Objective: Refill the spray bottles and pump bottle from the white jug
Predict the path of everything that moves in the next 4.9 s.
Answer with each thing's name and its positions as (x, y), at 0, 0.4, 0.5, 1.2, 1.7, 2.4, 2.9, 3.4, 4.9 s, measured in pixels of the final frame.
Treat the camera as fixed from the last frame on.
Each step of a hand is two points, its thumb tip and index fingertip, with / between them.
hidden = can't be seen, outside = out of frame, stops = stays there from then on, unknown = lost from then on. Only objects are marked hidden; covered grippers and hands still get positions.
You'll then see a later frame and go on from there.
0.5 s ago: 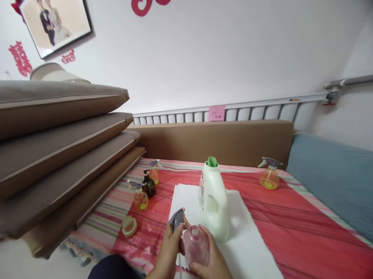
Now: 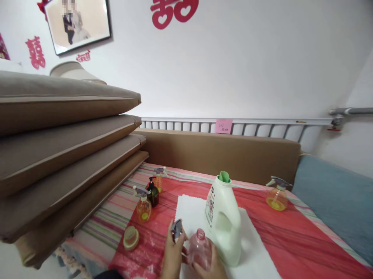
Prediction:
clear pink spray bottle: (199, 250) (201, 253) (201, 253) (200, 254) (202, 253) (201, 250) (203, 252) (204, 254) (207, 258)
grey and pink spray head with tube: (177, 229) (175, 228) (171, 229) (174, 217) (173, 225) stops
white jug with green spout: (223, 219) (223, 219) (223, 219) (223, 219) (223, 219) (222, 216) outside outside outside
left hand: (186, 229)/(174, 220) (179, 228)/(164, 218) (176, 227)/(164, 218) (174, 228)/(174, 211) (206, 253)/(202, 232) (204, 258)/(201, 234) (207, 262)/(202, 236) (209, 265)/(203, 238) (211, 269)/(205, 242)
right hand: (198, 262)/(205, 240) (197, 262)/(206, 241) (198, 262)/(207, 241) (199, 262)/(205, 241) (197, 262)/(204, 240) (224, 220)/(227, 226) (279, 255)/(293, 270) outside (270, 276)/outside

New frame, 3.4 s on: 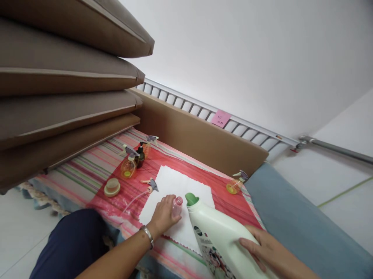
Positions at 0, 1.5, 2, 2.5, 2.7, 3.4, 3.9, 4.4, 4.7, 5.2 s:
white jug with green spout: (226, 242) (229, 240) (232, 243) (234, 242) (234, 242) (234, 242) stops
right hand: (237, 235)/(236, 243) (233, 227)/(237, 234) (234, 223)/(236, 227) (233, 222)/(236, 225) stops

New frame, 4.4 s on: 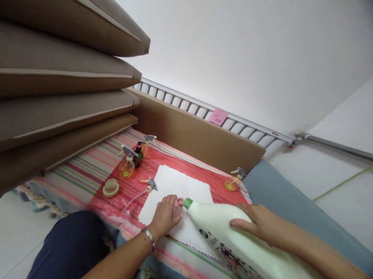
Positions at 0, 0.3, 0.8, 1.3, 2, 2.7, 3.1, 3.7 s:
white jug with green spout: (233, 239) (234, 239) (235, 238) (235, 238) (235, 239) (236, 239) (233, 240) (215, 199)
right hand: (232, 218)/(234, 221) (231, 218)/(233, 220) (231, 218)/(234, 219) (232, 219)/(234, 219) (231, 219)/(232, 217) (232, 218)/(232, 218) (232, 225)/(231, 222) (229, 194)/(233, 199)

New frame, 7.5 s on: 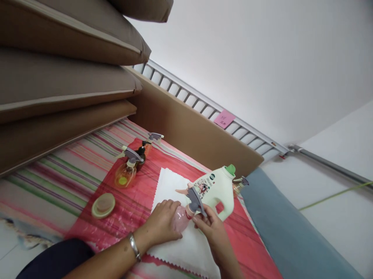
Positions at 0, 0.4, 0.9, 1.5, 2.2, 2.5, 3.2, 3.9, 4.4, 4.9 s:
clear pink spray bottle: (180, 219) (179, 217) (178, 217) (177, 217) (176, 214) (174, 213) (168, 217) (161, 224) stops
grey and pink spray head with tube: (195, 201) (194, 199) (196, 205) (194, 205) (188, 203) (184, 203) (177, 203) stops
left hand: (179, 237)/(183, 209) (177, 234)/(181, 206) (176, 234)/(181, 206) (175, 235)/(178, 206) (181, 211)/(185, 207) (182, 213)/(186, 205) (183, 214)/(184, 201) (180, 215)/(183, 206) (180, 223)/(183, 201) (181, 219)/(180, 200)
right hand: (195, 214)/(195, 204) (191, 211)/(191, 201) (191, 212)/(192, 206) (186, 208)/(188, 205) (179, 209)/(183, 204) (193, 209)/(193, 194) (185, 201)/(179, 199) (181, 202)/(175, 199) stops

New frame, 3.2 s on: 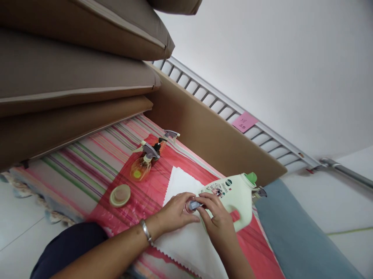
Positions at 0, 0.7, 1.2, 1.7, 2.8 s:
clear pink spray bottle: (182, 216) (174, 222) stops
left hand: (198, 216)/(199, 203) (194, 216)/(197, 208) (194, 225)/(198, 203) (195, 221)/(195, 201) (192, 216)/(192, 208)

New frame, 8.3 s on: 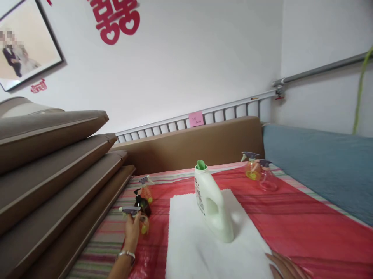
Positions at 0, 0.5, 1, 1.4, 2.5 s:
yellow spray bottle with grey trigger: (162, 244) (188, 258) (186, 264) (186, 262) (182, 267)

